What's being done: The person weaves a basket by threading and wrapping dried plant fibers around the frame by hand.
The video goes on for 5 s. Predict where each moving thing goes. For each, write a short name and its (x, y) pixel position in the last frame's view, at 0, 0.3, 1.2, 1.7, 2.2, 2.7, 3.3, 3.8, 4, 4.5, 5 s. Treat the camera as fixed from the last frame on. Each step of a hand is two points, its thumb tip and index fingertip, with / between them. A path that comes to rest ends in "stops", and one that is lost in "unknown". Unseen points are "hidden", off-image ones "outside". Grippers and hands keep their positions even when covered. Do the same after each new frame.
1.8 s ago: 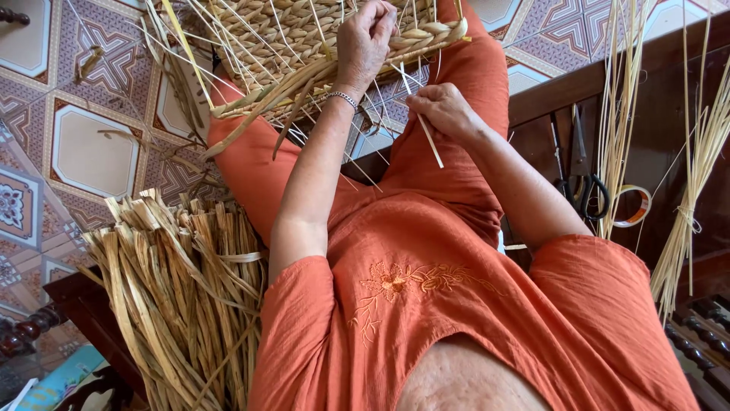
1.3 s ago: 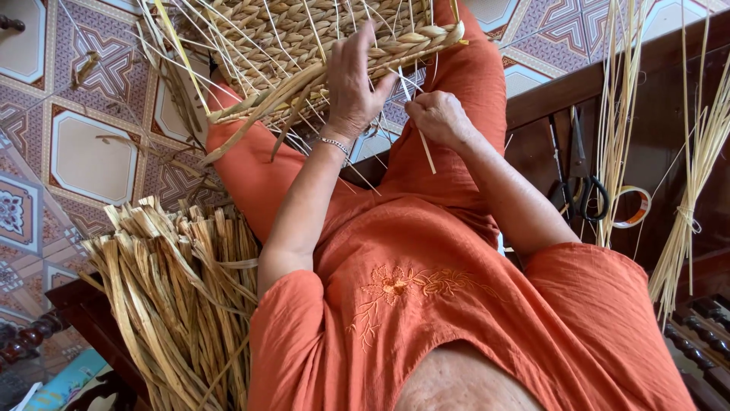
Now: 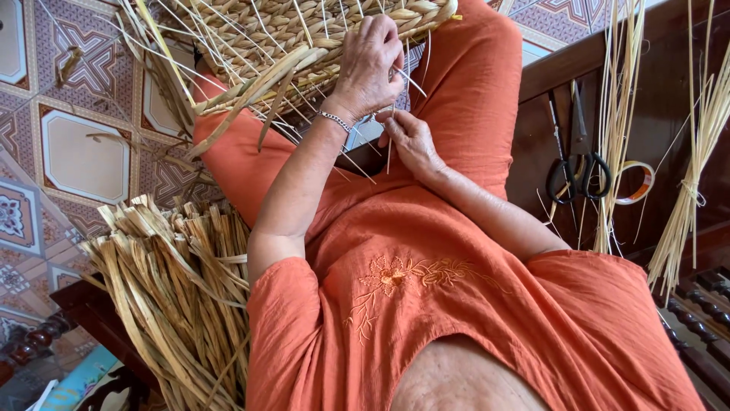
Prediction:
woven basket on a wire frame: (314, 40) (319, 36) (295, 39) (279, 55) (298, 44) stops
thin pale binding strip: (391, 123) (399, 115) (416, 102) (434, 136) (427, 131) (433, 124) (428, 92) (443, 97) (425, 58) (396, 41) (395, 47)
left hand: (388, 68)/(392, 65) (370, 36)/(375, 44) (389, 38)/(377, 27) (387, 32)/(372, 24) (408, 91)/(403, 97) (413, 90)/(414, 96) (379, 86)/(380, 98) (433, 100)/(426, 83) (413, 82)/(408, 79) (395, 49)/(389, 41) (378, 50)/(372, 55)
right hand: (386, 118)/(377, 118) (397, 120)/(387, 118) (411, 97)/(426, 109) (448, 151)/(455, 157) (458, 147)/(456, 150) (418, 97)/(421, 106) (451, 50)/(445, 63) (458, 31)/(449, 46) (435, 40)/(430, 42) (401, 29)/(408, 30) (416, 47)/(418, 45)

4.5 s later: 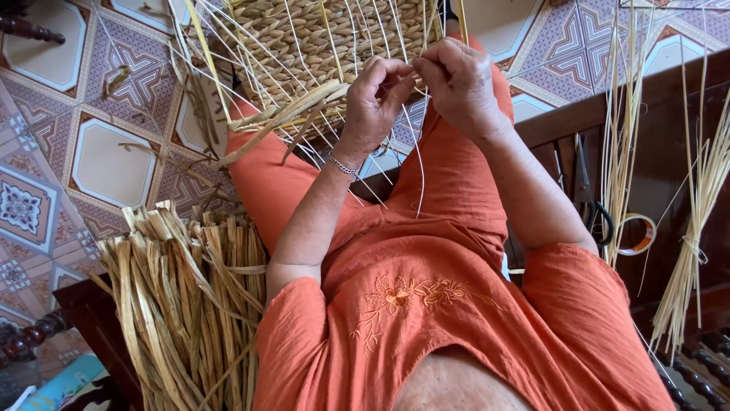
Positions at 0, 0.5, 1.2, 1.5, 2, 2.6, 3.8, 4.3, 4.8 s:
woven basket on a wire frame: (325, 48) (325, 48) (325, 48) (342, 46) (345, 45) (343, 44) (344, 44) (347, 43) (346, 49)
thin pale binding strip: (413, 71) (411, 76) (419, 81) (424, 80) (427, 81) (424, 76) (423, 83) (441, 89) (429, 74)
left hand: (412, 78)/(407, 70) (395, 78)/(390, 82) (419, 94)/(414, 70) (422, 97)/(419, 58) (402, 94)/(412, 80) (422, 92)/(411, 53) (423, 92)/(418, 53) (399, 92)/(413, 76) (425, 95)/(426, 59)
right hand: (419, 61)/(425, 62) (430, 78)/(433, 77) (425, 78)/(424, 71) (435, 86)/(428, 48) (452, 79)/(426, 64) (434, 69)/(435, 35) (439, 67)/(434, 36) (455, 62)/(446, 60) (437, 69)/(439, 51)

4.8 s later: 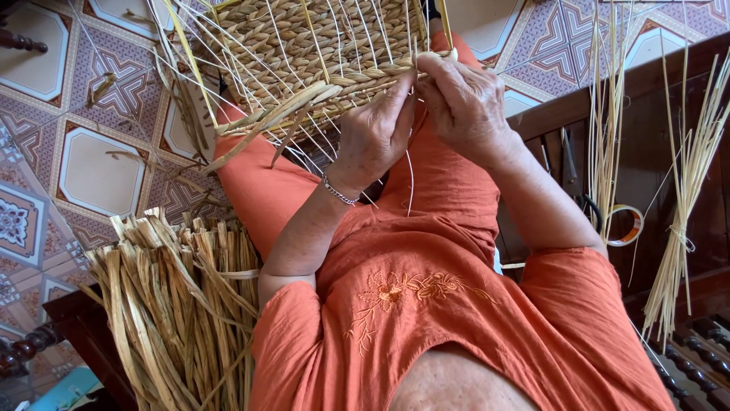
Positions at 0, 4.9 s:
woven basket on a wire frame: (325, 54) (336, 84)
thin pale binding strip: (415, 78) (419, 175)
right hand: (422, 72)/(424, 55) (403, 125)/(399, 125)

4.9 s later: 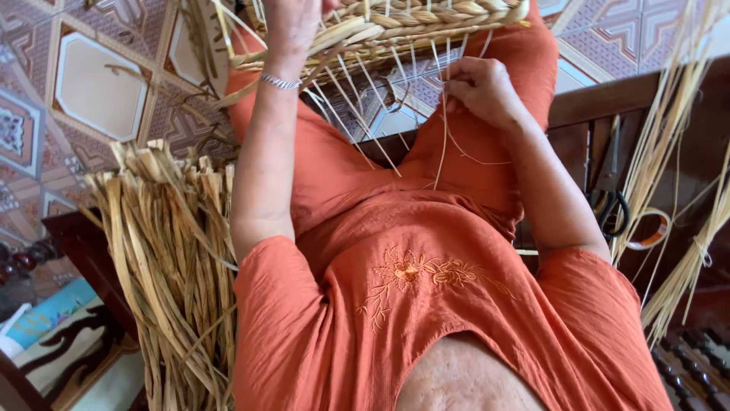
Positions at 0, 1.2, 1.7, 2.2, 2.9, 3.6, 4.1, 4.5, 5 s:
woven basket on a wire frame: (382, 23) (374, 7) (376, 2) (379, 5) (368, 13) (356, 23) (370, 17) (368, 17) (377, 19)
long dried plant fiber strand: hidden hidden hidden hidden hidden hidden hidden (220, 128) (238, 113)
right hand: (447, 84)/(442, 83) (371, 32)/(372, 29) (373, 26)/(370, 32) (366, 39)/(357, 36) (364, 16)/(369, 21) (365, 35)/(366, 30) (369, 26)/(370, 21) (364, 51)/(370, 48) (376, 25)/(377, 15)

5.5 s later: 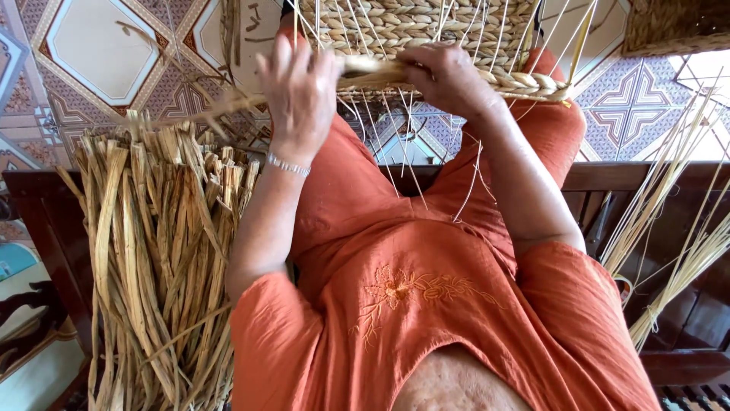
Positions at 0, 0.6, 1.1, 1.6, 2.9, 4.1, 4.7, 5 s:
woven basket on a wire frame: (428, 41) (430, 42) (432, 40) (441, 38) (443, 30) stops
long dried plant fiber strand: (245, 103) (252, 105) (250, 122) (239, 118) (244, 2) hidden hidden hidden
left hand: (338, 54)/(332, 60) (383, 37)/(378, 34) (393, 42)/(394, 28) (404, 26)/(382, 2) (361, 26)/(366, 8) (375, 46)/(377, 44) (362, 64)/(353, 64) (352, 70)/(343, 77)
right hand: (408, 63)/(401, 56) (411, 52)/(409, 56) (396, 56)/(399, 56) (396, 48)/(413, 65) (391, 59)/(392, 49) (388, 52)/(386, 51) (386, 40)/(398, 47) (391, 41)/(396, 43)

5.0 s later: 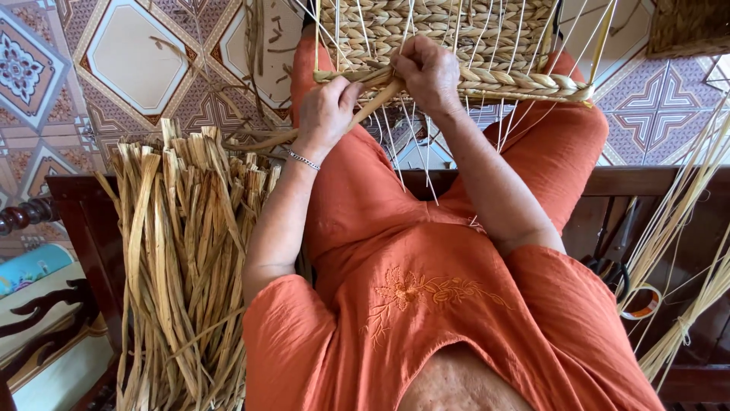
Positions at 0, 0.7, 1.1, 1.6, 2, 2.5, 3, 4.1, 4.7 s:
left hand: (360, 84)/(351, 90) (376, 103)/(355, 86) (328, 60)/(312, 64) (378, 26)/(363, 31) (356, 73)/(370, 72) (344, 89)/(347, 84) (341, 120)/(333, 104) (312, 63)/(329, 70) unknown
right hand: (397, 55)/(401, 57) (393, 47)/(388, 34) (379, 77)/(380, 70) (388, 72)/(390, 68) (387, 64)/(386, 70) (377, 55)/(387, 62) (373, 55)/(371, 56) (371, 64)/(370, 59) (357, 71)/(364, 74)

